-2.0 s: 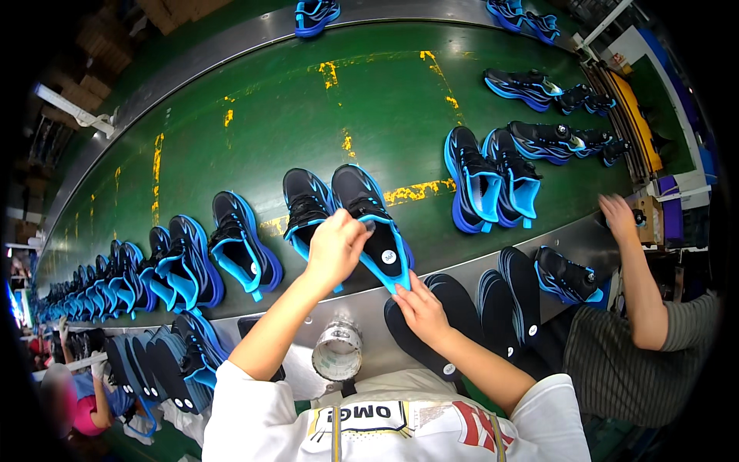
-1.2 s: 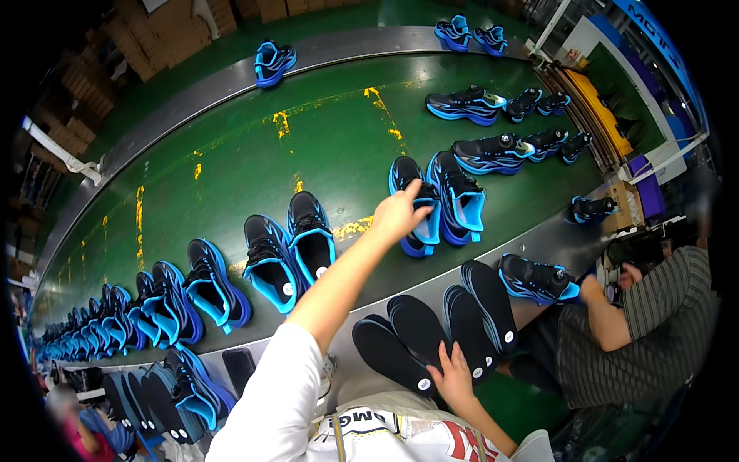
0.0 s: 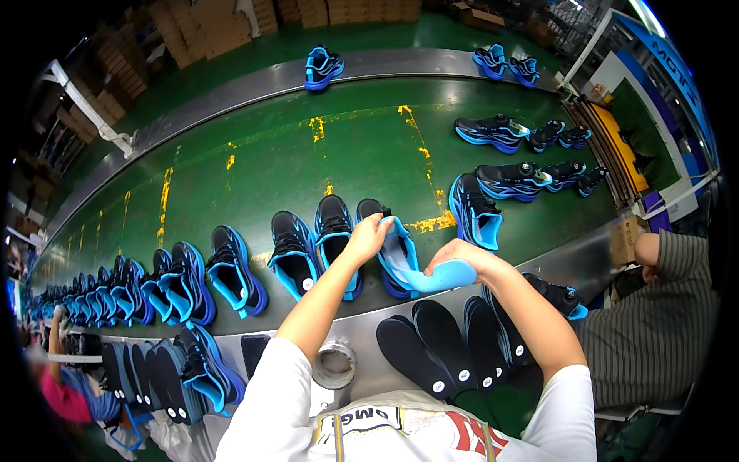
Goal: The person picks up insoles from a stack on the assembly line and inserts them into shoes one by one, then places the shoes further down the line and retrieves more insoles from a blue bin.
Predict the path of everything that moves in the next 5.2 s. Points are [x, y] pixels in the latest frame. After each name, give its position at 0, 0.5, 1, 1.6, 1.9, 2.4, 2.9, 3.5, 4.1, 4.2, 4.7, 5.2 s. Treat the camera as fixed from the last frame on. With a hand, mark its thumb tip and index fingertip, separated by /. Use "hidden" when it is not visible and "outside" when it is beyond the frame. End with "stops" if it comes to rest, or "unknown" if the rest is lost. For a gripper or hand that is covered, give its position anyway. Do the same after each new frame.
black and blue sneaker: [475, 213] [475, 213] [475, 213] [475, 213] [475, 213] [475, 213] [475, 213] [477, 219] [447, 238] [442, 238] stops
black insole with blue underside: [439, 275] [397, 252] [396, 251] [393, 256] [395, 256] [399, 264] [389, 253] hidden hidden hidden hidden hidden
black insole with blue underside: [413, 356] [413, 356] [413, 356] [413, 356] [413, 356] [413, 356] [413, 356] [442, 338] [525, 265] [504, 255] [456, 235] [453, 236]
left hand: [393, 219]/[382, 220] [394, 223]/[386, 230] [394, 226]/[381, 238] [392, 226]/[378, 236] [390, 234]/[389, 224] [386, 251]/[386, 244] [381, 216]/[374, 226] [481, 216]/[471, 198] [447, 220]/[428, 219] [446, 223]/[426, 226] [449, 220]/[433, 225] [449, 220]/[435, 229]
right hand: [428, 269]/[428, 272] [399, 275]/[407, 266] [403, 274]/[404, 272] [399, 275]/[401, 273] [400, 285]/[410, 288] [418, 304]/[417, 295] [395, 296]/[397, 275] [439, 381]/[451, 363] [516, 296]/[519, 295] [500, 284]/[503, 284] [449, 257]/[452, 252] [452, 261]/[452, 260]

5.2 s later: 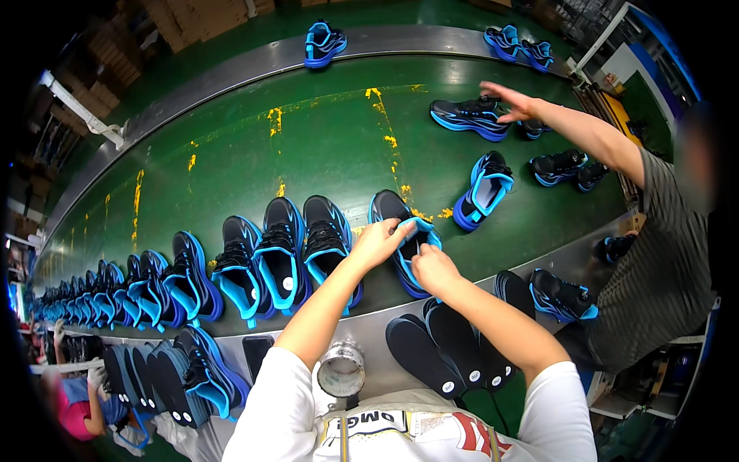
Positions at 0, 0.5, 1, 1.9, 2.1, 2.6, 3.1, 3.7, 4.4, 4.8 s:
black and blue sneaker: [403, 239] [403, 240] [404, 243] [377, 232] stops
black and blue sneaker: [483, 191] [483, 191] [483, 191] [483, 191] [483, 191] [475, 192] [453, 225] [445, 222] stops
black insole with blue underside: [412, 245] [414, 246] [414, 256] [395, 252] hidden hidden hidden hidden hidden hidden
black insole with blue underside: [455, 347] [455, 347] [455, 347] [455, 347] [455, 347] [481, 324] [531, 284] [502, 269] [464, 223] [465, 226]
left hand: [411, 225]/[397, 232] [408, 224]/[397, 235] [412, 235]/[410, 223] [399, 207]/[396, 220] [446, 194]/[436, 201] [462, 228]/[454, 223] [461, 242]/[448, 210] [442, 200]/[431, 202] [450, 200]/[439, 204] [448, 199]/[439, 205]
right hand: [418, 269]/[419, 267] [419, 273]/[421, 271] [414, 288]/[427, 287] [401, 307]/[404, 276] [431, 319]/[435, 294] [473, 361]/[489, 337] [528, 309]/[531, 300] [490, 294]/[501, 279] [456, 245]/[458, 240] [465, 255]/[466, 250]

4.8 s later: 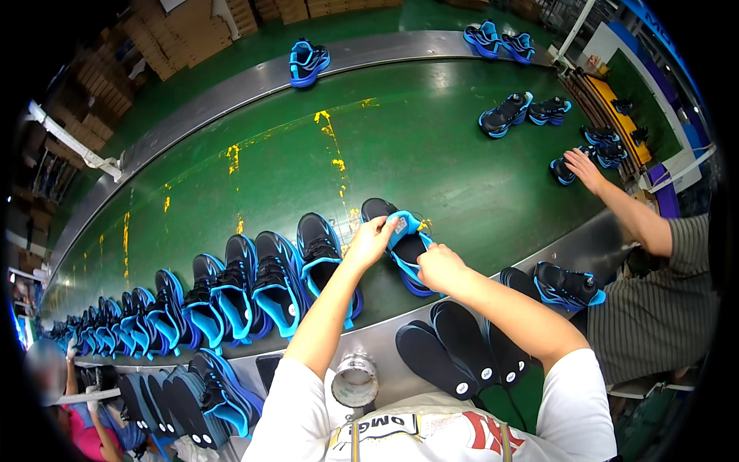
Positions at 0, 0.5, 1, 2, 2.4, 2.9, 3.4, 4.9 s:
black and blue sneaker: [398, 244] [400, 244] [399, 242] [406, 246] [410, 246] [419, 238] stops
black and blue sneaker: hidden hidden hidden hidden hidden [542, 182] [513, 191] [470, 228]
black insole with blue underside: [410, 248] [405, 247] [403, 247] [414, 260] [415, 263] [423, 256] stops
black insole with blue underside: hidden hidden hidden [519, 322] [519, 322] [519, 322] [519, 322] [527, 271]
left hand: [397, 218]/[393, 224] [392, 220]/[391, 227] [389, 221]/[389, 230] [395, 240]/[385, 234] [385, 250]/[385, 238] [353, 244]/[360, 256] [403, 359]/[400, 362] [439, 359]/[434, 318]
right hand: [424, 275]/[427, 268] [412, 266]/[413, 261] [411, 269]/[415, 263] [433, 298]/[435, 290] [429, 310]/[429, 297] [521, 237]/[534, 218] [505, 218]/[510, 213] [544, 300]/[552, 278]

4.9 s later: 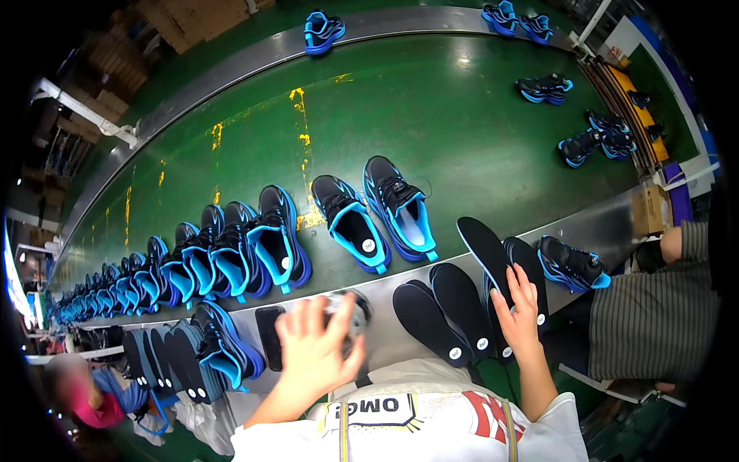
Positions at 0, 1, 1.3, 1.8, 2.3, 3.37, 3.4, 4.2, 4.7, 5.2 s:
black and blue sneaker: hidden hidden hidden hidden hidden hidden hidden [544, 157] [446, 192] [454, 196]
black insole with blue underside: [490, 260] [404, 210] [408, 217] [407, 211] [406, 214] [402, 221] [402, 221] [402, 221] hidden hidden
black insole with blue underside: [461, 307] [461, 307] [461, 307] [461, 307] [461, 307] [461, 307] [461, 307] [461, 307] [523, 275] [579, 217]
left hand: [355, 340]/[346, 298] [390, 180]/[374, 172] [395, 184]/[376, 177] [392, 183]/[381, 197] [388, 186]/[380, 173] [379, 185]/[374, 190] [377, 186]/[372, 191] [401, 236]/[406, 235] [450, 194]/[441, 166] [449, 171]/[436, 166]
right hand: [494, 296]/[508, 272] [405, 223]/[410, 221] [413, 236]/[420, 229] [406, 231]/[407, 231] [413, 239]/[415, 237] [436, 282]/[439, 255] [442, 278]/[445, 251] [547, 189]/[550, 186] [490, 304]/[498, 275] [538, 260]/[537, 256]

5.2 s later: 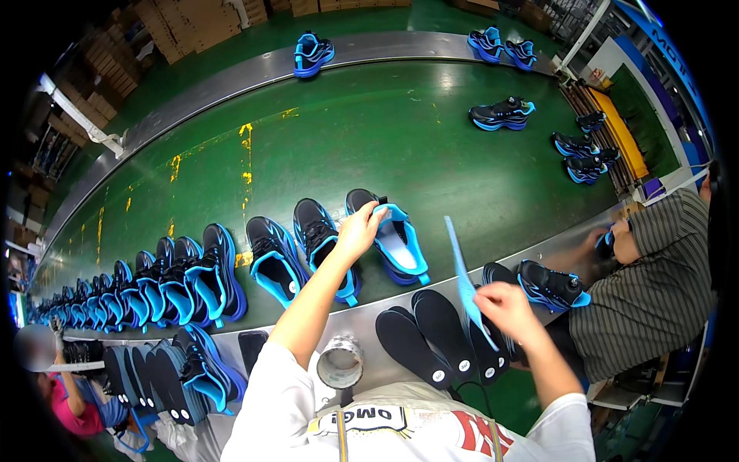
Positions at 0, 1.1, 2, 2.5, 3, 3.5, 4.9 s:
black and blue sneaker: [389, 236] [382, 235] [381, 238] [377, 234] [378, 245] [372, 240] hidden
black insole with blue underside: [466, 286] [392, 241] [391, 243] [392, 248] [387, 263] [370, 247] hidden
left hand: [382, 211]/[373, 205] [384, 217]/[377, 212] [378, 221]/[368, 205] [381, 239]/[378, 221] [366, 252]/[362, 245] [349, 232]/[348, 225] [360, 293]/[368, 273]
right hand: [473, 305]/[475, 300] [397, 251]/[399, 248] [399, 261]/[401, 260] [396, 274]/[402, 269] [409, 303]/[408, 292] [403, 299]/[405, 275] outside

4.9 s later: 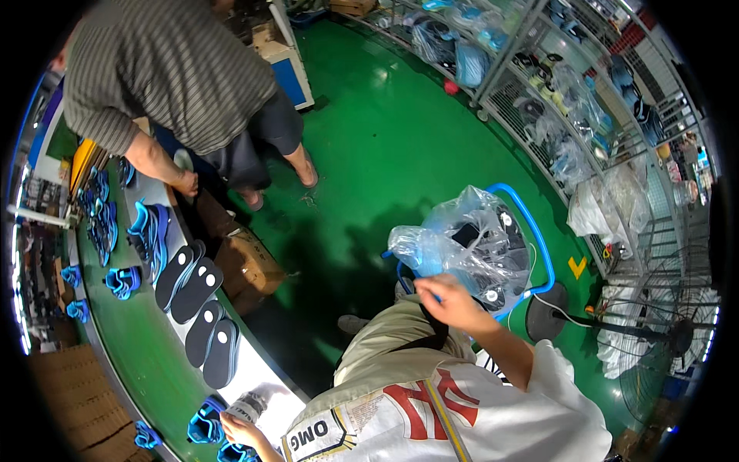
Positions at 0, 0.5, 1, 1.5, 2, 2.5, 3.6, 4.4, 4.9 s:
clear plastic bag: [462, 248] [470, 240] [478, 273] [477, 255] [486, 247] [483, 260] [490, 273] [486, 267] [481, 270]
bundle of black insoles: [464, 236] [464, 236] [464, 236] [458, 248] [470, 247] [491, 249] [493, 291] [490, 278] [490, 282]
left hand: [228, 417]/[218, 414] [288, 279]/[286, 267] [445, 307]/[442, 297] [459, 191]/[449, 198] [481, 188]/[459, 171] [482, 249]/[475, 243] [488, 269]/[480, 271] [491, 271]/[492, 278] [477, 280]/[479, 282]
right hand: [421, 295]/[418, 286] [456, 275]/[458, 254] [495, 335]/[496, 319] [457, 295]/[455, 281] [473, 280]/[480, 262] [501, 263]/[505, 255] [513, 318]/[521, 296] [509, 265]/[506, 256] [514, 265]/[502, 261]

